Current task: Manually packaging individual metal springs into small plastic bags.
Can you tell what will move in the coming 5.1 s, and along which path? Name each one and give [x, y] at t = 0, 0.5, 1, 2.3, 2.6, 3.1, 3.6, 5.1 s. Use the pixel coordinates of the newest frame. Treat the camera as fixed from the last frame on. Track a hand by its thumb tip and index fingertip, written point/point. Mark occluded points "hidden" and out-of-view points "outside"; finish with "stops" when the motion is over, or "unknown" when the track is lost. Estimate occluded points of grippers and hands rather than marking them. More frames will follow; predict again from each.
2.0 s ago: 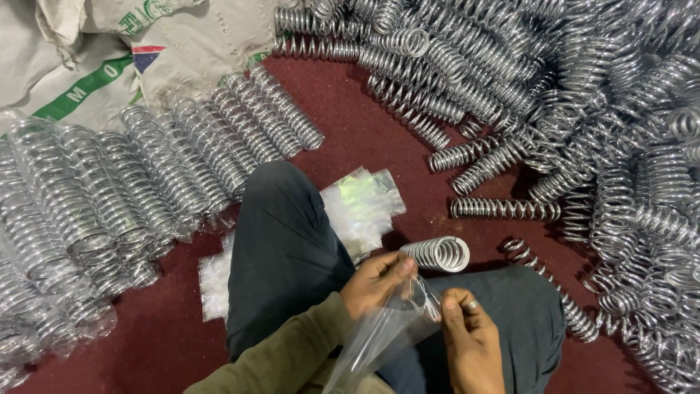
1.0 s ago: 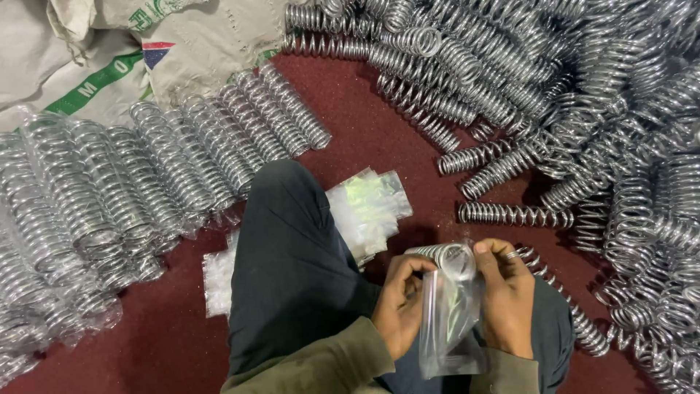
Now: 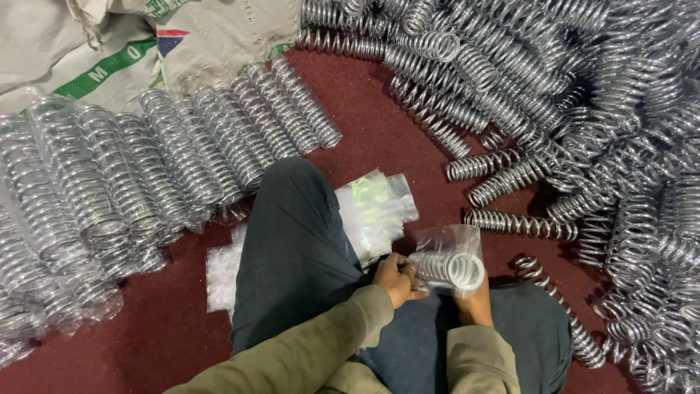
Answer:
silver coil spring: [448, 269] [448, 270] [454, 271] [458, 274] [461, 213] [431, 287] [448, 311] [245, 113]
clear plastic bag: [448, 258] [448, 248] [471, 266] [477, 273] [467, 207] [431, 289] [447, 312] [245, 113]
left hand: [414, 266]/[413, 265] [418, 268]/[416, 270] [421, 269]/[420, 270] [434, 283]/[439, 248] [443, 252]/[428, 223] [437, 296]/[441, 248] [463, 306]/[463, 307] [262, 189]/[289, 147]
right hand: [453, 274]/[455, 274] [489, 262]/[497, 267] [541, 285]/[567, 307] [439, 287]/[441, 273] [408, 275]/[448, 252] [458, 265]/[452, 255] [459, 298]/[474, 283] [438, 302]/[441, 292]

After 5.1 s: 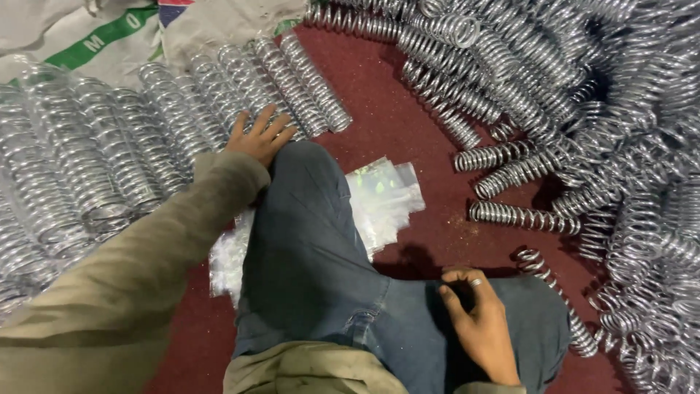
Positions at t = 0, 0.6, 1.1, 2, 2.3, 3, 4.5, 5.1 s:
silver coil spring: [252, 90] [262, 100] stops
clear plastic bag: [252, 90] [262, 100] stops
silver coil spring: [524, 218] [490, 230] [469, 239] [456, 284] [456, 284] [456, 284] [456, 284] [437, 274]
clear plastic bag: hidden hidden [381, 177] [436, 283] [439, 358] [391, 384] [472, 321] [437, 277]
left hand: [265, 171]/[294, 129] [364, 166]/[355, 160] [361, 170]/[366, 164] [394, 254]/[412, 244] [417, 320]/[428, 315] [403, 306]/[393, 345] [444, 249]/[441, 260] [412, 244]/[406, 249]
right hand: [444, 290]/[446, 280] [437, 248]/[459, 225] [503, 228]/[525, 235] [463, 318]/[495, 286] [476, 332]/[466, 338] [439, 348]/[441, 361] [478, 266]/[463, 275] [447, 264]/[436, 269]

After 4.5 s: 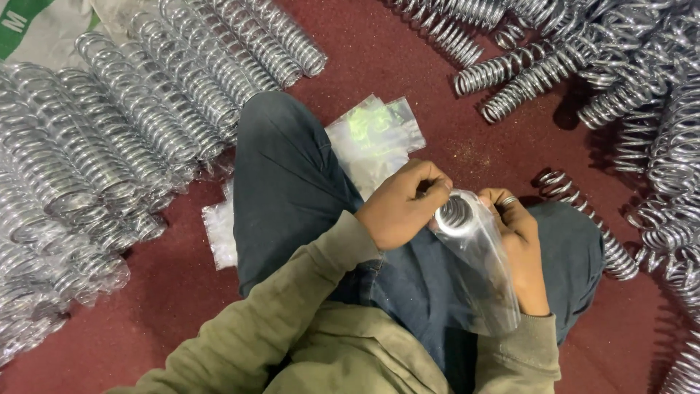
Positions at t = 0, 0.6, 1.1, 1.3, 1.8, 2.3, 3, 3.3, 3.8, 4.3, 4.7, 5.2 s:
silver coil spring: [453, 213] [441, 215] [454, 196] [456, 203] [468, 167] [466, 221] [432, 202] [273, 12] [253, 30] [241, 37] stops
clear plastic bag: [477, 263] [445, 218] [489, 172] [484, 183] [469, 157] [462, 216] [432, 200] [274, 11] [254, 30] [241, 37] stops
silver coil spring: [591, 221] [591, 221] [591, 221] [591, 221] [591, 221] [591, 221] [591, 221] [591, 221] [589, 227] [574, 191] [502, 179] [467, 191]
clear plastic bag: hidden hidden hidden hidden hidden hidden hidden hidden hidden hidden [380, 115] [392, 57]
left hand: [443, 186]/[441, 199] [414, 186]/[411, 194] [403, 192]/[401, 188] [414, 219]/[426, 191] [452, 213]/[440, 160] [482, 218]/[486, 200] [445, 218]/[449, 182] [276, 66]/[316, 22] [285, 83]/[275, 33] [344, 114]/[334, 100] [359, 113]/[351, 98] [359, 51]/[368, 50]
right hand: [487, 199]/[471, 212] [460, 202]/[448, 210] [458, 207]/[455, 197] [450, 227]/[449, 211] [448, 218]/[470, 176] [465, 234]/[462, 228] [454, 240]/[477, 224] [455, 269]/[462, 259] [550, 195]/[588, 188] [553, 160]/[564, 149] [542, 169]/[561, 150] [500, 192]/[502, 163]

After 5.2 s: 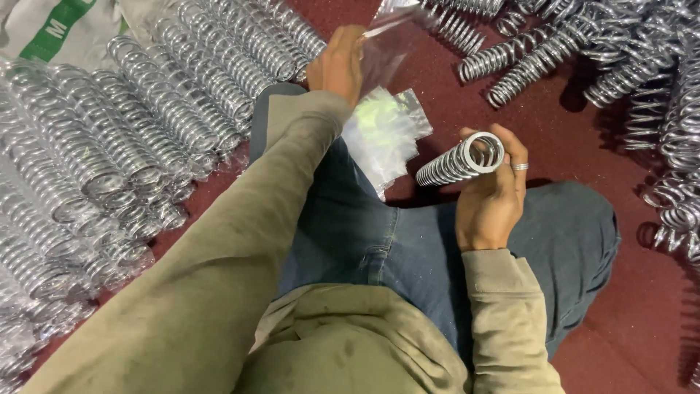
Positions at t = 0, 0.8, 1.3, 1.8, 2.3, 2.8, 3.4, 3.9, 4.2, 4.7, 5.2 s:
silver coil spring: [462, 161] [463, 150] [463, 150] [463, 150] [445, 158] [454, 164] [459, 154] [459, 153] [458, 107] [471, 158] [430, 184]
clear plastic bag: [388, 44] [445, 290] [441, 239] [493, 135] [449, 133] [462, 148] [464, 138] [467, 139] [460, 97] [470, 153] [429, 182]
left hand: [356, 40]/[365, 39] [469, 247]/[475, 230] [428, 166]/[428, 204] [460, 139]/[449, 133] [411, 176]/[406, 158] [433, 184]/[436, 156] [441, 187]/[439, 158] [433, 192]/[427, 168] [457, 169]/[440, 139] [442, 170]/[473, 130] [446, 226]/[441, 161]
right hand: [495, 161]/[495, 132] [521, 224]/[517, 230] [469, 210]/[464, 213] [485, 121]/[488, 135] [450, 165]/[451, 168] [453, 197]/[445, 188] [437, 173]/[497, 122] [545, 131]/[530, 135] [425, 212]/[466, 153] [509, 145]/[499, 134] [451, 177]/[451, 173]

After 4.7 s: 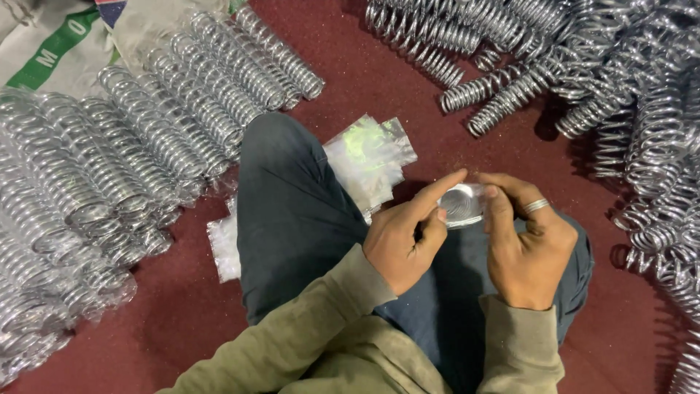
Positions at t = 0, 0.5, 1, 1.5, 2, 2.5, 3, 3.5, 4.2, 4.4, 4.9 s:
silver coil spring: [462, 205] [424, 225] [405, 228] [431, 241] [275, 126] [176, 115] [183, 112] [171, 101] stops
clear plastic bag: [462, 205] [424, 225] [404, 226] [430, 240] [274, 121] [176, 115] [183, 112] [171, 101] stops
silver coil spring: hidden hidden hidden hidden hidden hidden hidden hidden [547, 73] [524, 105] [508, 155]
left hand: [433, 206]/[461, 171] [438, 258]/[432, 197] [467, 247]/[469, 256] [432, 268]/[417, 213] [300, 143]/[270, 100] [158, 84]/[134, 42] [170, 70]/[147, 51] [246, 85]/[228, 56] [315, 127]/[313, 122] stops
right hand: [494, 184]/[485, 173] [442, 213]/[441, 210] [463, 254]/[477, 219] [459, 246]/[446, 228] [331, 290]/[354, 225] [427, 277]/[443, 237] [418, 278]/[420, 248] [457, 187]/[461, 169] [510, 101]/[504, 102] [529, 131]/[505, 115] [519, 195]/[487, 166]

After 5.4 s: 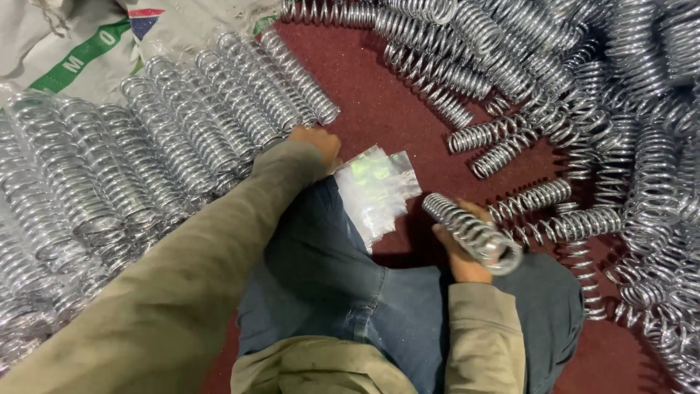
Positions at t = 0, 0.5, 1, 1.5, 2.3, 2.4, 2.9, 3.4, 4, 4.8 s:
silver coil spring: [472, 233] [453, 220] [460, 227] [460, 227] [460, 227] [460, 227] [453, 220] [447, 220] [459, 216] [451, 183]
clear plastic bag: hidden [376, 166] [434, 205] [412, 342] [451, 311] [464, 306] [417, 246] [434, 194] [471, 199] [454, 171]
left hand: [341, 160]/[330, 155] [347, 155]/[346, 152] [375, 193]/[413, 195] [448, 305]/[449, 278] [451, 218]/[453, 223] [464, 211]/[456, 219] [434, 214]/[423, 209] [413, 205]/[405, 205] [440, 235]/[441, 202] [439, 238]/[426, 203]
right hand: [422, 229]/[446, 207] [417, 236]/[439, 218] [450, 250]/[521, 204] [470, 282]/[474, 279] [495, 238]/[490, 240] [501, 224]/[498, 229] [471, 225]/[467, 223] [447, 227]/[467, 214] [511, 225]/[527, 238] [416, 259]/[450, 217]

